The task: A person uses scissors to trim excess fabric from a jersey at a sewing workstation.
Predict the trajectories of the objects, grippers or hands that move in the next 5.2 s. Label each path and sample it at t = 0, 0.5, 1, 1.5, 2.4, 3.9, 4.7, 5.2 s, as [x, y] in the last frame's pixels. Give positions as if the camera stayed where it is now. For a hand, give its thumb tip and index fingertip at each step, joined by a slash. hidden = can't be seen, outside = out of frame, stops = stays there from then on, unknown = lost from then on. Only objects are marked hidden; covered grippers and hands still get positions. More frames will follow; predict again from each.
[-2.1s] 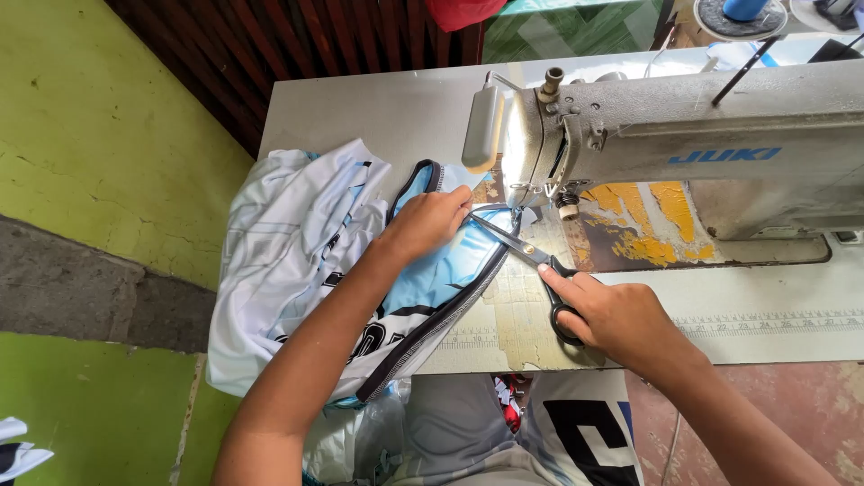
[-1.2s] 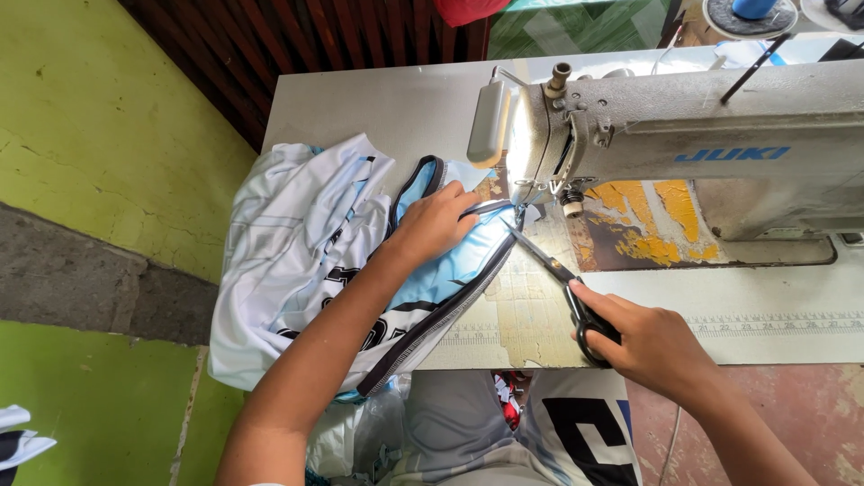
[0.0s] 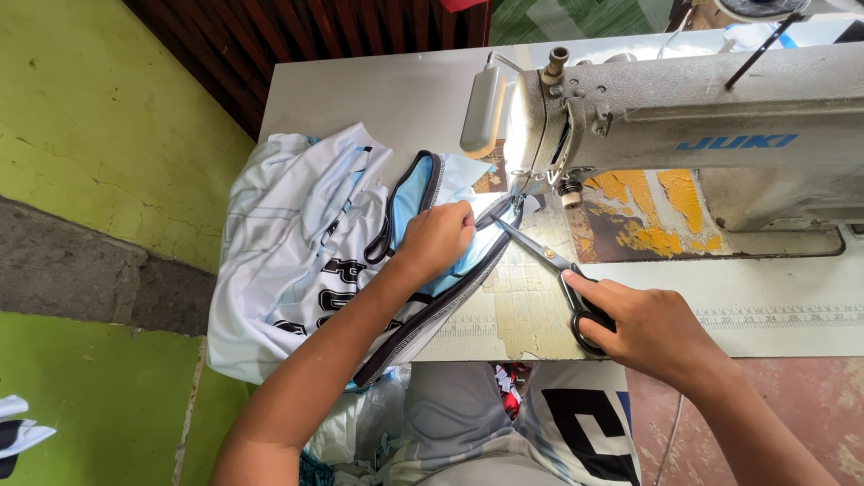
black-handled scissors: [562, 265] [557, 261] [554, 257] [724, 253] stops
white and light blue jersey: [340, 257] [339, 257] [339, 257] [344, 255] [352, 261] [379, 247] [378, 238] [376, 238]
left hand: [463, 226]/[461, 233] [465, 209]/[458, 215] [466, 207]/[465, 213] [416, 340]/[410, 336] [231, 307]/[248, 297] [517, 278]/[515, 247] [508, 227]/[509, 199] [504, 224]/[502, 218]
right hand: [585, 322]/[569, 274] [582, 322]/[566, 273] [576, 312]/[551, 270] [732, 308]/[748, 272] [509, 315]/[509, 318] [542, 323]/[537, 323] [532, 264]/[534, 265] [510, 297]/[504, 288]

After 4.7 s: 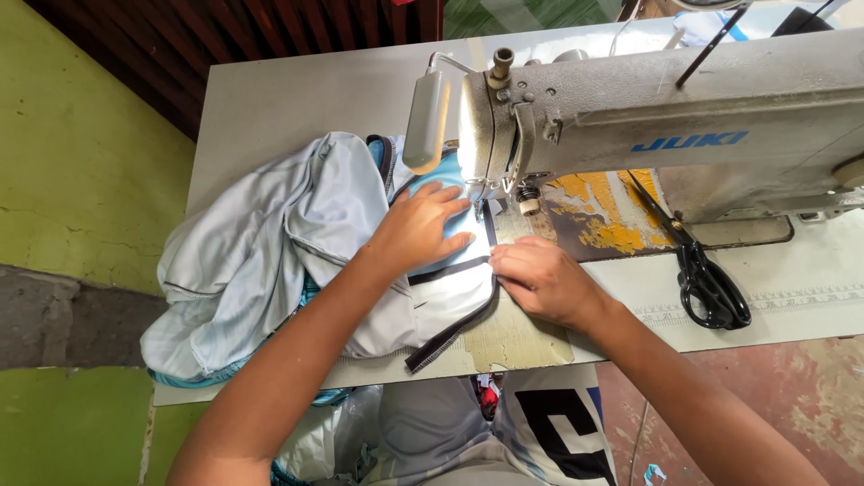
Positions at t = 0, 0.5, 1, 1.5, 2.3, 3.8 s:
white and light blue jersey: [331, 257] [329, 256] [330, 256] [328, 253] [325, 245] [319, 242]
left hand: [468, 235]/[469, 205] [465, 232]/[462, 225] [474, 265]/[484, 242] [479, 284]/[480, 258] [471, 254]/[475, 228] [485, 235]/[471, 197]
right hand: [495, 275]/[496, 275] [473, 311]/[467, 302] [504, 324]/[497, 320] [503, 320]/[497, 321] [498, 288]/[491, 288] [758, 250]/[749, 246]

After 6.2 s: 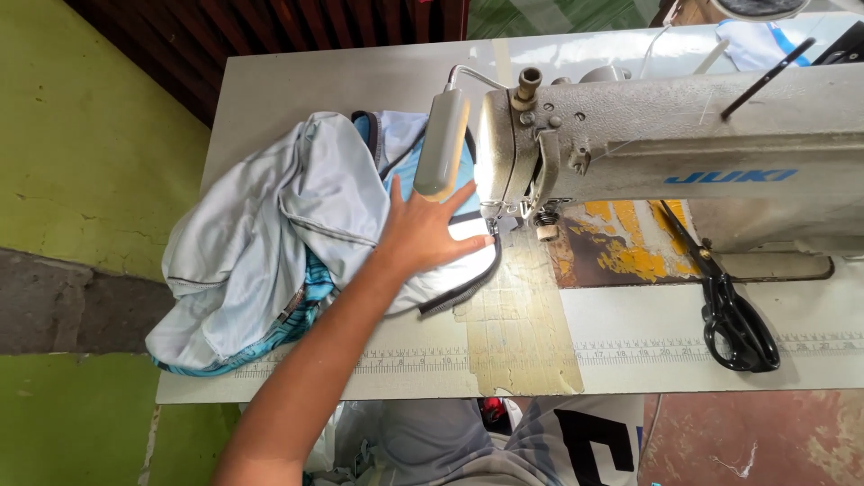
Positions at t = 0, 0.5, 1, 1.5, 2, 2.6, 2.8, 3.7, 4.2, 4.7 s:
black-handled scissors: [714, 275] [714, 275] [714, 275] [715, 284] [587, 351] [534, 329] [535, 331] [516, 373] [519, 368] [556, 377]
white and light blue jersey: [328, 236] [296, 217] [296, 280] [300, 290] [300, 294] [301, 290] [302, 289] [298, 296] [299, 296] [295, 306]
left hand: [488, 241]/[470, 189] [446, 190]/[428, 143] [455, 307]/[442, 242] [447, 289]/[443, 283] [447, 278]/[427, 274] [450, 275]/[434, 272] [452, 275]/[436, 271] [435, 297]/[424, 291] [435, 294]/[424, 288] [382, 310]/[359, 236]

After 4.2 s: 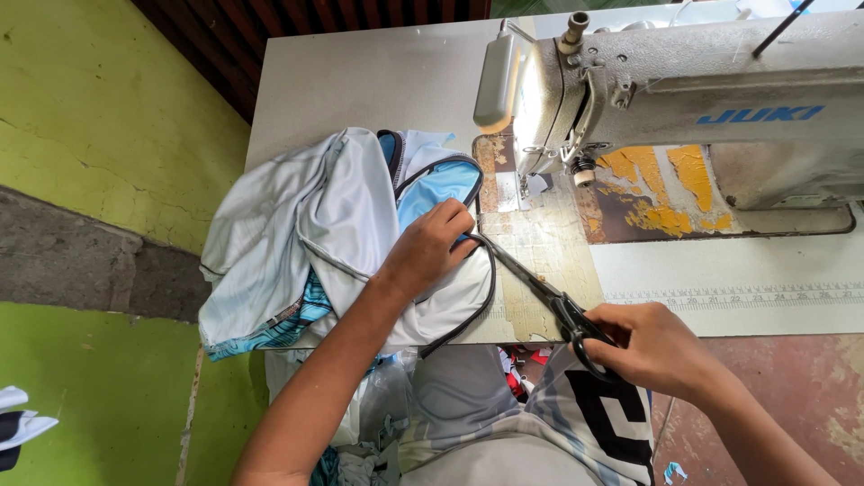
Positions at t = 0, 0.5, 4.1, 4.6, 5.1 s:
black-handled scissors: [556, 302] [593, 308] [708, 214] stops
white and light blue jersey: [347, 240] [346, 247] [387, 263] [415, 223] [413, 235]
left hand: [472, 242]/[463, 234] [425, 253]/[404, 182] unknown
right hand: [588, 346]/[585, 345] [618, 355]/[610, 359] [489, 454]/[496, 444] [503, 432]/[506, 421] [494, 386]/[502, 383]

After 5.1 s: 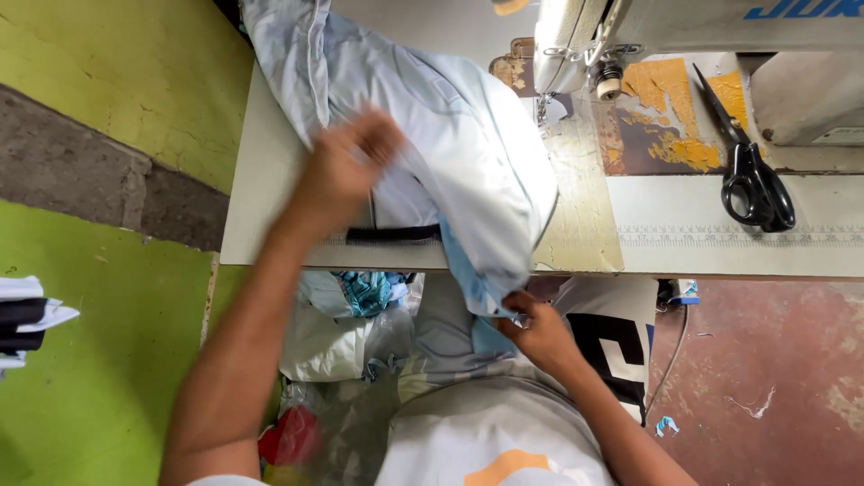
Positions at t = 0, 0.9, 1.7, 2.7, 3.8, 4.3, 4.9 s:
white and light blue jersey: [425, 155] [407, 156] [401, 150] [411, 149] [413, 113] stops
left hand: [395, 141]/[401, 144] [308, 49]/[300, 17] [479, 180]/[489, 170] [540, 172]/[541, 165] [530, 124]/[532, 107] [534, 117]/[525, 108] [553, 130]/[544, 98]
right hand: [498, 320]/[507, 318] [539, 415]/[543, 402] [548, 303]/[549, 315] [560, 241]/[551, 218] [551, 176]/[551, 143] [549, 174]/[549, 141] [545, 164]/[565, 106]

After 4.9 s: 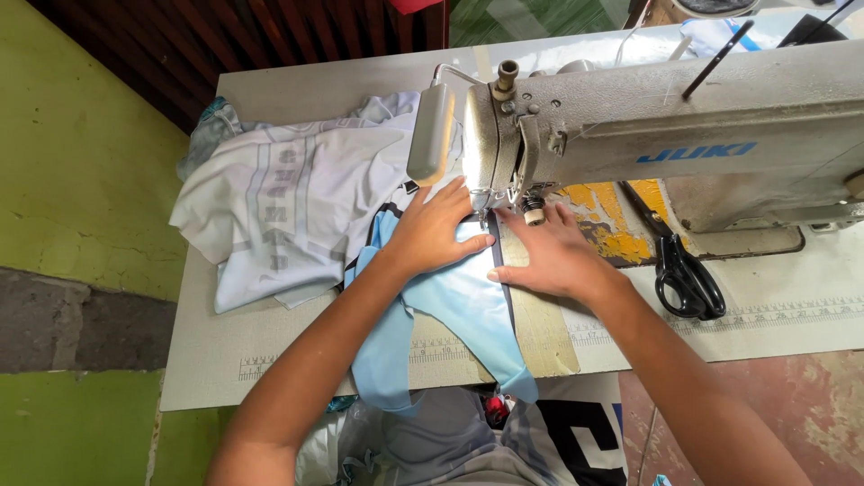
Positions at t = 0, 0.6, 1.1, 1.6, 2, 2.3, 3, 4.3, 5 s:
left hand: [492, 238]/[481, 204] [495, 242]/[481, 202] [496, 240]/[482, 197] [498, 239]/[472, 218] [498, 241]/[474, 212] [498, 242]/[476, 211] [491, 240]/[472, 196] [487, 303]/[480, 264] [491, 321]/[482, 278]
right hand: [488, 273]/[500, 213] [485, 274]/[497, 212] [488, 274]/[502, 213] [786, 256]/[831, 221] [768, 257]/[772, 251] [770, 258]/[775, 250] [500, 332]/[520, 327] [519, 386]/[513, 375] [523, 368]/[512, 356]

